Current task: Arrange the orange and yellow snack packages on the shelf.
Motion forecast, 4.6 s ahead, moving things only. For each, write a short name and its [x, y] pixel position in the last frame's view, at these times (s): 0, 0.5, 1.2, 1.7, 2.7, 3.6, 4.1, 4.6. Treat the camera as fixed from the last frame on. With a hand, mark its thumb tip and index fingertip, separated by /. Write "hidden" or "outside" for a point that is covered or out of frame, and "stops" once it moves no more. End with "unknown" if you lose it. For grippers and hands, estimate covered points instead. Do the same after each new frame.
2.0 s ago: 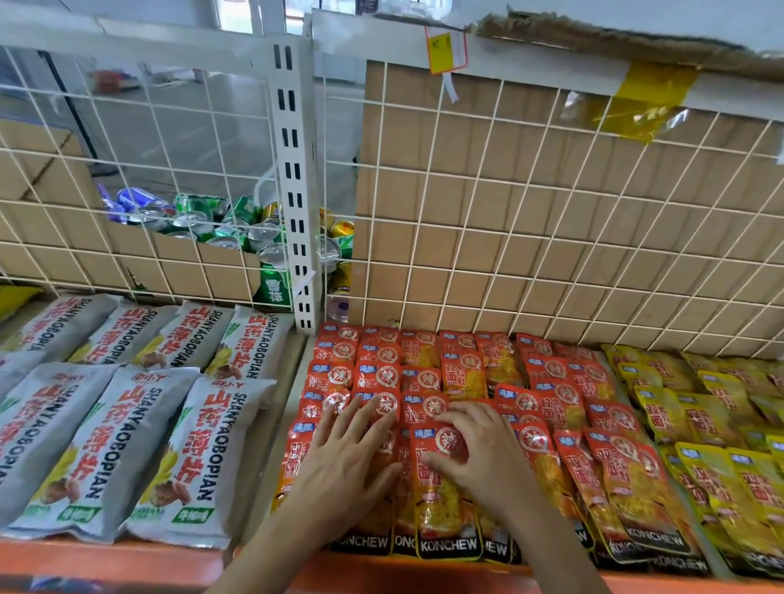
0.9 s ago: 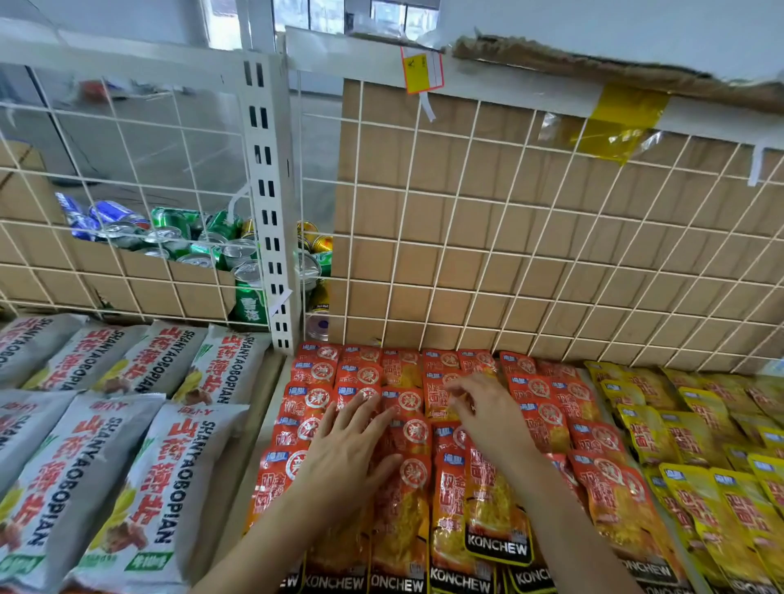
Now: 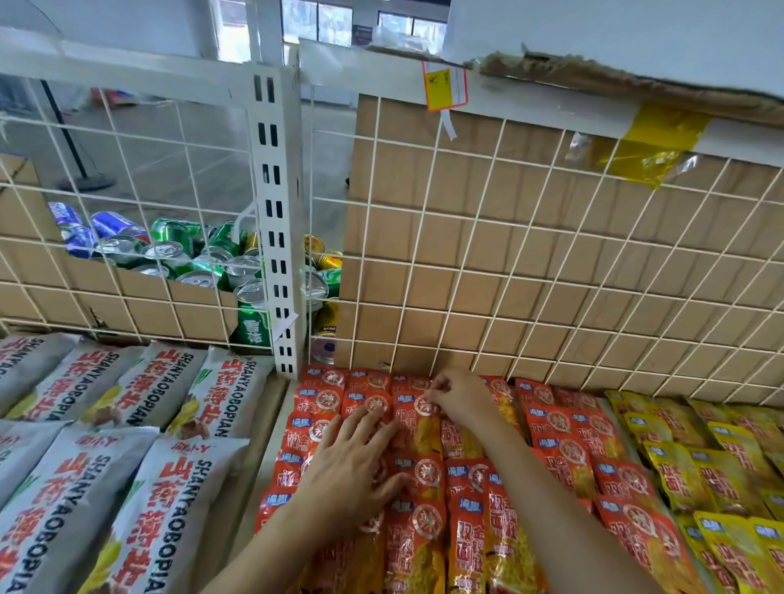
orange KONCHEW snack packet: [414, 549] [414, 549] [414, 549] [414, 549] [424, 530] [422, 521] stops
left hand: [414, 475]/[403, 403] [414, 475]/[402, 404] [419, 458]/[410, 440] [420, 461]/[421, 440] [418, 410]/[425, 413] [413, 411]/[430, 412] stops
right hand: [422, 389]/[431, 391] [417, 393]/[424, 394] [430, 439]/[437, 440] [416, 512]/[435, 494] [435, 459]/[442, 463] [431, 446]/[434, 448] stops

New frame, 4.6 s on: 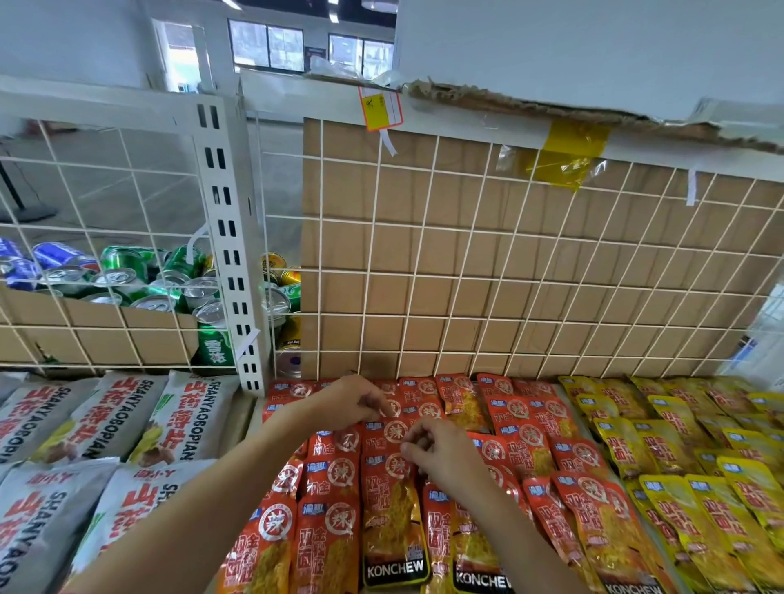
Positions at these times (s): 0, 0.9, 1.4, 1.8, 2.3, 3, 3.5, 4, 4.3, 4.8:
orange KONCHEW snack packet: [477, 529] [477, 529] [477, 529] [477, 529] [477, 529] [477, 529] [503, 529] [507, 531] [513, 541] [464, 548]
orange KONCHEW snack packet: [392, 514] [397, 526] [398, 545] stops
left hand: [379, 411]/[395, 408] [408, 491]/[386, 487] [417, 479]/[398, 411] [399, 463]/[385, 404] [356, 421]/[357, 378] [371, 434]/[390, 413] [458, 483]/[463, 450] [468, 522]/[458, 476] [460, 513]/[451, 482] [410, 473]/[415, 450]
right hand: [395, 440]/[401, 440] [421, 495]/[422, 501] [436, 517]/[415, 453] [382, 534]/[397, 442] [385, 531]/[393, 445] [386, 520]/[399, 438] [488, 503]/[500, 438] [496, 476]/[510, 462] [511, 474]/[522, 474] [472, 471]/[479, 473]

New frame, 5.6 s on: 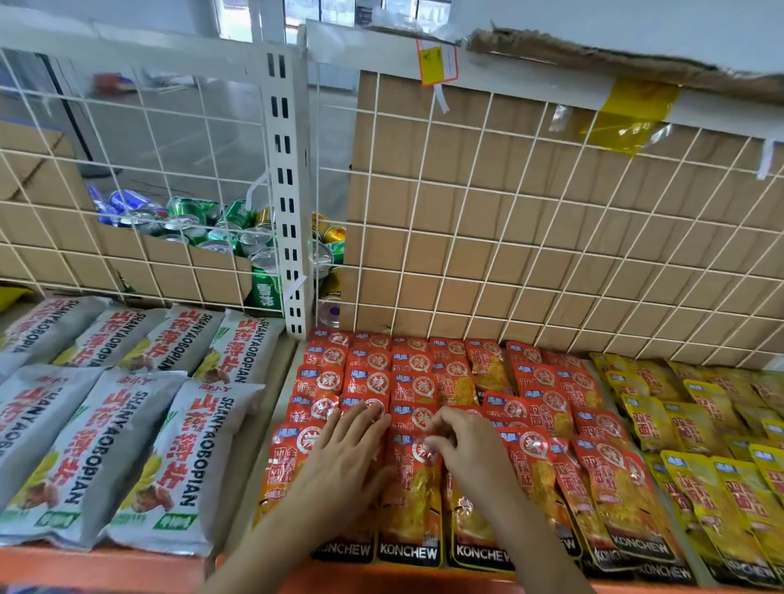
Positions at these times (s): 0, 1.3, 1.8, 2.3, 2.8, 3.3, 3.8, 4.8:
left hand: [394, 457]/[383, 431] [426, 494]/[403, 432] [428, 496]/[404, 434] [426, 495]/[404, 436] [430, 496]/[406, 444] [446, 425]/[429, 370] [464, 399]/[439, 352] [453, 400]/[437, 355]
right hand: [420, 432]/[421, 434] [424, 398]/[435, 398] [415, 399]/[422, 399] [417, 396]/[422, 395] [418, 393]/[424, 390] [494, 382]/[490, 369] [447, 360]/[453, 348] [458, 349]/[462, 346]

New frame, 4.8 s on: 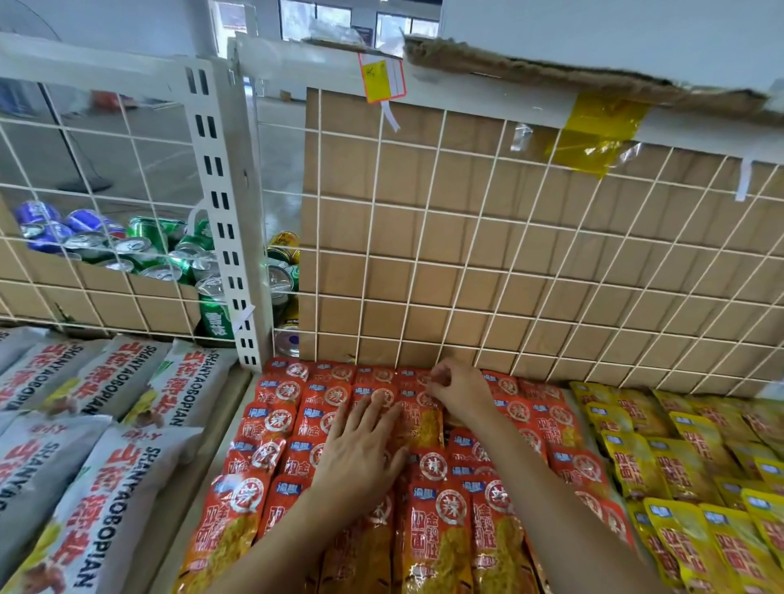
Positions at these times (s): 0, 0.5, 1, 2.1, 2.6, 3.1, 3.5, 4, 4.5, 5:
orange KONCHEW snack packet: [435, 539] [435, 539] [435, 539] [435, 539] [430, 517] [428, 493] [427, 497] [427, 499] [426, 506] [425, 513]
orange KONCHEW snack packet: [499, 539] [499, 539] [458, 552] [477, 541] stops
left hand: [410, 445]/[400, 389] [399, 434]/[397, 398] [395, 444]/[404, 416] [423, 441]/[420, 430] [422, 410]/[423, 407] [407, 389]/[425, 401] [413, 402]/[425, 402] [411, 406]/[423, 403] [396, 371]/[411, 368] [376, 409]/[385, 383]
right hand: [426, 381]/[430, 377] [426, 468]/[432, 449] [454, 470]/[459, 476] [419, 498]/[433, 480] [432, 445]/[439, 446] [427, 424]/[427, 423] [423, 433]/[422, 433] [420, 440]/[425, 442] stops

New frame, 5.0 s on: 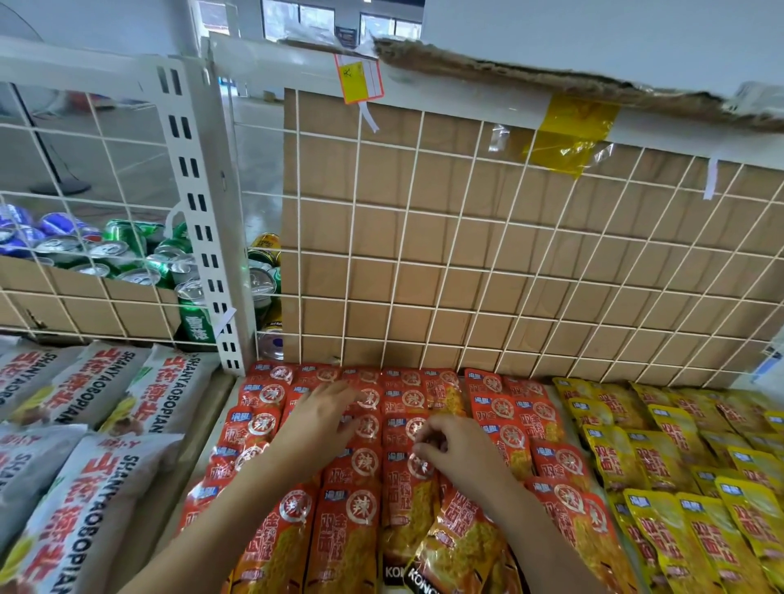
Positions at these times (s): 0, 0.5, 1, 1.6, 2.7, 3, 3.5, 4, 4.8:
orange KONCHEW snack packet: [456, 543] [456, 543] [456, 543] [456, 543] [441, 558] [427, 561] [411, 563] [409, 545] [409, 545]
left hand: [362, 409]/[370, 383] [373, 404]/[389, 405] [374, 399]/[389, 401] [388, 390]/[399, 367] [414, 497]/[427, 432] [403, 471]/[420, 429] [379, 450]/[394, 418] [379, 508]/[381, 463] [411, 559]/[380, 497]
right hand: [408, 441]/[412, 439] [408, 439]/[412, 438] [407, 437]/[410, 433] [408, 434]/[412, 433] [448, 512]/[463, 473] [441, 486]/[441, 482] [406, 478]/[403, 477] [413, 462]/[410, 457] [421, 446]/[423, 436]

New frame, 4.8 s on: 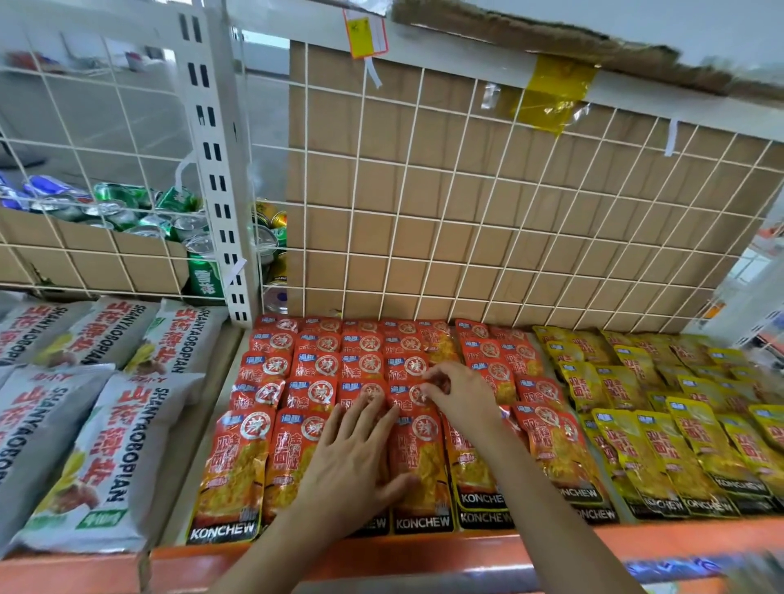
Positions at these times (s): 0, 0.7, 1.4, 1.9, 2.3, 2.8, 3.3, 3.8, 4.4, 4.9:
orange KONCHEW snack packet: [472, 465] [466, 459] [446, 456] stops
orange KONCHEW snack packet: [560, 453] [560, 453] [492, 450] stops
orange KONCHEW snack packet: hidden hidden [460, 403] [460, 403] [457, 403] [459, 389] [457, 382] stops
left hand: [417, 465]/[385, 424] [451, 416]/[428, 360] [450, 401]/[419, 367] [442, 362]/[442, 345] [448, 365]/[448, 360] [444, 334]/[442, 334] [435, 325]/[438, 329] [430, 332]/[426, 335] stops
right hand: [420, 380]/[422, 373] [458, 409]/[461, 383] [509, 387]/[505, 385] [492, 382]/[483, 368] [464, 385]/[462, 379] [464, 362]/[469, 364] [457, 352]/[465, 352] [455, 353]/[464, 352] [454, 350]/[461, 349] [451, 352]/[458, 349]

